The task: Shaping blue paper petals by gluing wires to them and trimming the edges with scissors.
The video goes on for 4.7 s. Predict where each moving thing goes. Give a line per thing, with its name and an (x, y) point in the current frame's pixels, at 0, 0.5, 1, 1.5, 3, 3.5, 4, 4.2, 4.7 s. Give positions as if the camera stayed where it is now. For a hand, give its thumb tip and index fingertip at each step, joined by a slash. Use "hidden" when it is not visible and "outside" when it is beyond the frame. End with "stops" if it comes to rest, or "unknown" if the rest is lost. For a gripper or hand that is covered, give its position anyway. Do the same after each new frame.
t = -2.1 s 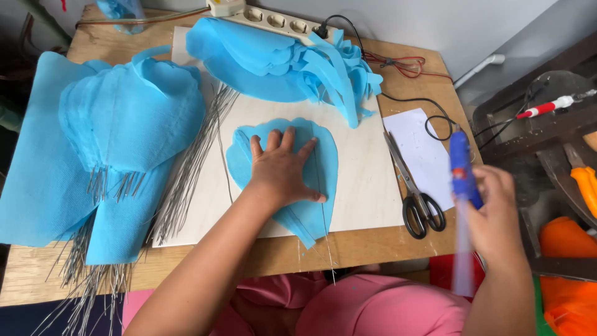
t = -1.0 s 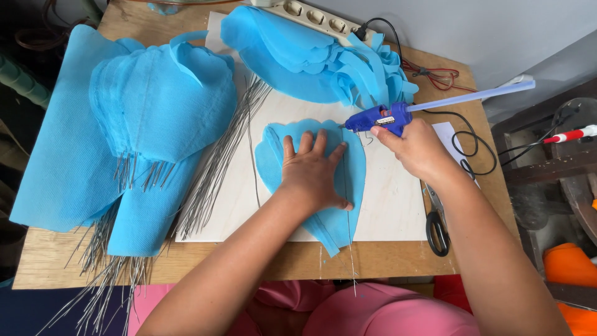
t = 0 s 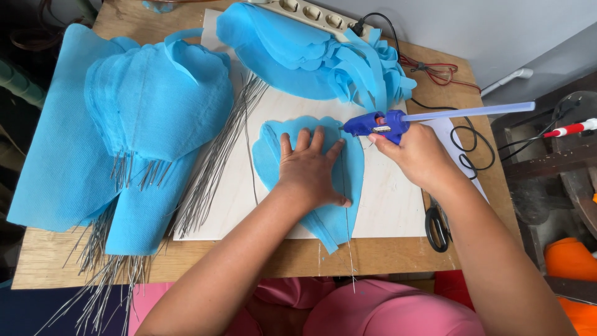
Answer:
blue hot glue gun: (379, 124) (383, 125) (379, 127) (384, 127) (451, 179) stops
narrow blue paper strip: hidden hidden hidden hidden (375, 80) (379, 77) (388, 190) (393, 245) (351, 206)
right hand: (373, 141)/(384, 143) (377, 142)/(391, 150) (370, 143)/(390, 155) (382, 146)/(393, 141) (433, 128)/(428, 121) (406, 113)/(407, 111) (564, 227)/(557, 210) (394, 189)/(396, 182) (357, 152)/(357, 150)

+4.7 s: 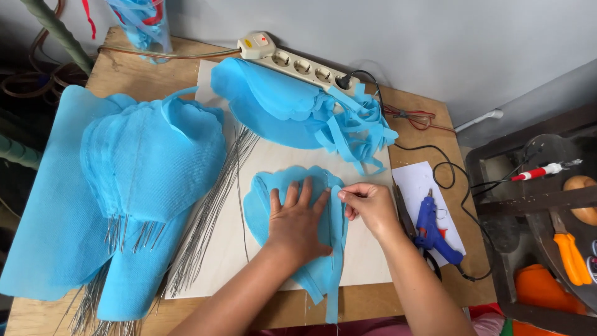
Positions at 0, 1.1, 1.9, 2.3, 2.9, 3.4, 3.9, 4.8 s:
narrow blue paper strip: (336, 252) (340, 245) (360, 248) (354, 242) (354, 230) stops
left hand: (328, 250)/(324, 192) (345, 236)/(328, 203) (361, 241)/(361, 245) (356, 237)/(356, 243) (356, 238)/(352, 249) (355, 237)/(351, 250) (353, 235)/(349, 248) (348, 235)/(348, 247)
right hand: (342, 196)/(342, 194) (356, 195)/(356, 196) (365, 201)/(363, 197) (363, 198)/(358, 206) (340, 190)/(340, 188) (336, 189)/(337, 188) stops

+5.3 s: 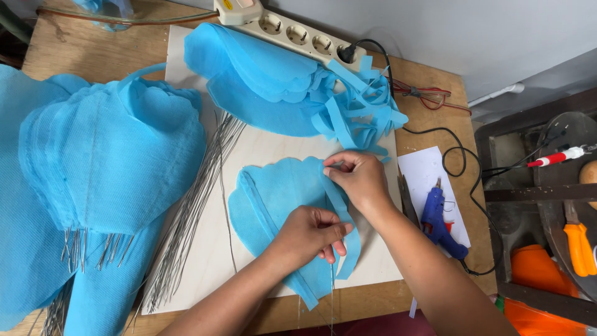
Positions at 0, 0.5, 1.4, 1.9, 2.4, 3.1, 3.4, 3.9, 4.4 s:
narrow blue paper strip: (347, 220) (345, 216) (345, 216) (343, 215) (331, 225) (332, 232) (331, 237) stops
left hand: (345, 230)/(344, 241) (344, 227)/(343, 240) (341, 226)/(341, 239) (347, 228)/(332, 248) (307, 194)/(325, 170) (313, 194)/(324, 170) (316, 196)/(321, 170) (319, 198)/(321, 168) (323, 205)/(324, 170)
right hand: (329, 175)/(326, 168) (355, 173)/(335, 163) (361, 180)/(331, 164) (353, 179)/(326, 162) (372, 228)/(360, 215) (332, 271)/(347, 260) (329, 291)/(338, 279) (335, 292)/(335, 285) (333, 295)/(332, 290)

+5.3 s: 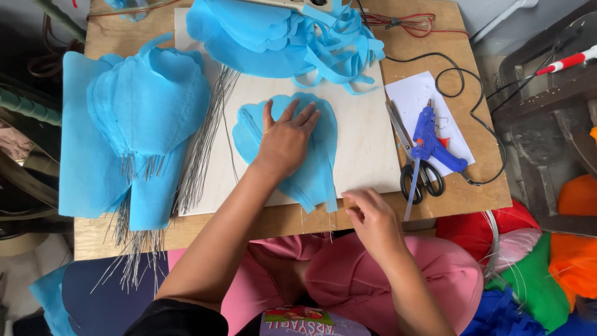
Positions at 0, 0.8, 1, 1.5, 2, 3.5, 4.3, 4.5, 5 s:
blue hot glue gun: (428, 139) (428, 139) (428, 139) (428, 139) (428, 139) (431, 137) (359, 126) (352, 126) (345, 130)
narrow blue paper strip: (326, 161) (331, 130) (320, 122) (321, 106) (315, 80) (304, 78) stops
left hand: (298, 133)/(316, 112) (302, 147)/(316, 120) (318, 139)/(316, 117) (308, 102)/(309, 95) (294, 65)/(292, 58) (319, 187)/(320, 166) (318, 193)/(319, 170) stops
right hand: (348, 208)/(342, 193) (343, 145)/(340, 139) (330, 116)/(327, 109) (348, 213)/(341, 210) (380, 204)/(376, 190) (441, 165)/(444, 135) (356, 143)/(363, 147) (347, 141)/(355, 139) (339, 145)/(352, 140)

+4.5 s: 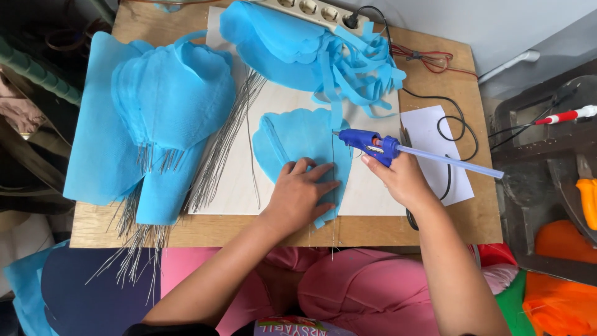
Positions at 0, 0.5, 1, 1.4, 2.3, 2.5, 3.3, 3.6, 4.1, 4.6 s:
blue hot glue gun: (372, 145) (363, 148) (368, 149) (366, 149) (366, 152) (368, 153) (371, 159) stops
right hand: (366, 159)/(373, 158) (357, 162)/(368, 158) (363, 163)/(374, 159) (361, 166)/(373, 162) (362, 171)/(374, 164) (365, 169)/(374, 166) (369, 175)/(379, 167) (365, 176)/(374, 167) (370, 177)/(378, 172) (371, 178)/(378, 178)

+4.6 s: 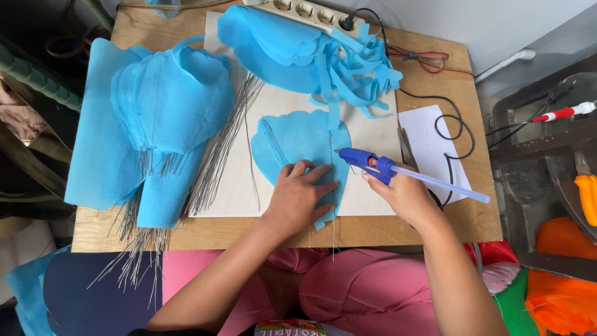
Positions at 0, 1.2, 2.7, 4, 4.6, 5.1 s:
blue hot glue gun: (369, 163) (424, 186) stops
narrow blue paper strip: (327, 93) (327, 93) (343, 143) (349, 147) stops
left hand: (330, 206)/(333, 185) (330, 207)/(335, 185) (314, 169)/(318, 147) (326, 193)/(328, 132) (332, 193)/(328, 132) (333, 192)/(328, 133)
right hand: (369, 180)/(376, 179) (372, 145)/(372, 134) (344, 170)/(346, 164) (351, 176)/(352, 168) stops

